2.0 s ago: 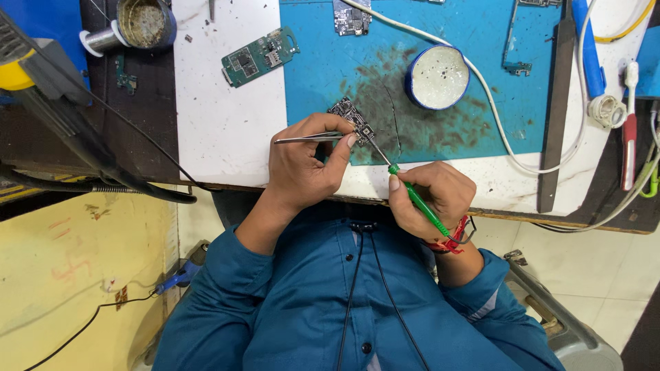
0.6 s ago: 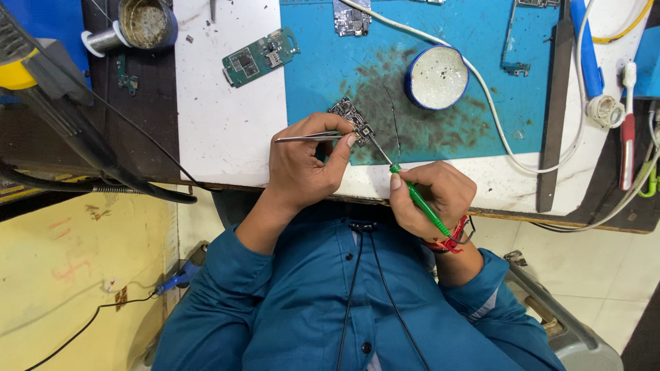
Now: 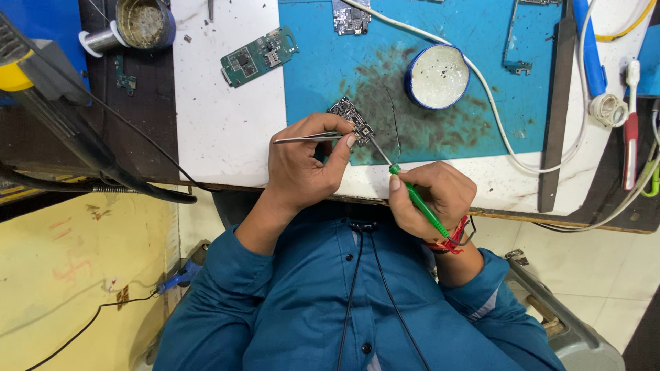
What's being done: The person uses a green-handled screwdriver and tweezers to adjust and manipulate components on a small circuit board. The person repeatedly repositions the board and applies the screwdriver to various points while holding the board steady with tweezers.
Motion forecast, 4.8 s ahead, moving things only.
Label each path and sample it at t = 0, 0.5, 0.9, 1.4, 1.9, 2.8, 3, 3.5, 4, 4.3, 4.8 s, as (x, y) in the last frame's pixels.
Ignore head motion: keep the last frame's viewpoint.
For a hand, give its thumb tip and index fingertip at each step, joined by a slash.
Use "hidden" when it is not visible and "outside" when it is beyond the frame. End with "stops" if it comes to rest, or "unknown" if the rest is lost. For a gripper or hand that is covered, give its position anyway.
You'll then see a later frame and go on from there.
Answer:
right hand: (395, 176)/(404, 176) (393, 176)/(403, 176) (392, 175)/(402, 174) (403, 170)/(412, 169) (407, 179)/(417, 178) (404, 179)/(413, 181) (402, 180)/(412, 180) (403, 178)/(412, 180) (406, 178)/(416, 179) (402, 181)/(410, 182) (400, 180)/(409, 182)

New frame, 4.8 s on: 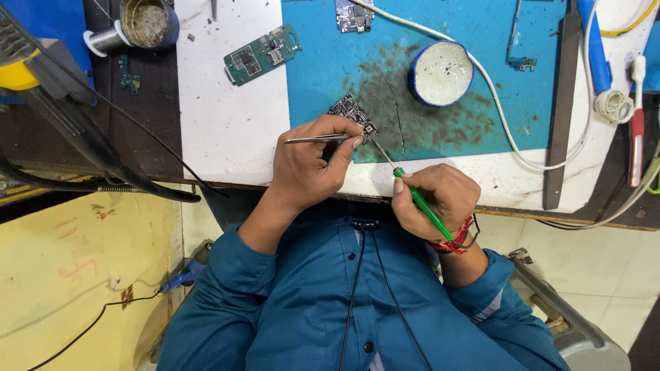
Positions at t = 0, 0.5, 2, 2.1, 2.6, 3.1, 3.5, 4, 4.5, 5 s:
green-handled screwdriver: (411, 188) (408, 191) (423, 180) (423, 178) (387, 175) (378, 137) (379, 135) (388, 161) (386, 157) (391, 173)
metal tweezers: (324, 138) (323, 138) (284, 126) (274, 128) (253, 134) (247, 138) (267, 128) (286, 136) (286, 137) (291, 136)
left hand: (358, 137)/(354, 131) (358, 138)/(354, 131) (329, 124)/(319, 114) (316, 121)/(306, 110) (285, 123)/(275, 113) (280, 126)/(270, 117) (307, 123)/(302, 114) (322, 126)/(316, 117) (323, 125)/(318, 119) (326, 125)/(322, 121)
right hand: (401, 177)/(410, 178) (400, 179)/(408, 180) (407, 172)/(411, 163) (402, 171)/(403, 156) (363, 180)/(367, 152) (350, 166)/(363, 122) (358, 151)/(365, 117) (372, 171)/(374, 143) (379, 167)/(376, 138) (379, 168)/(387, 163)

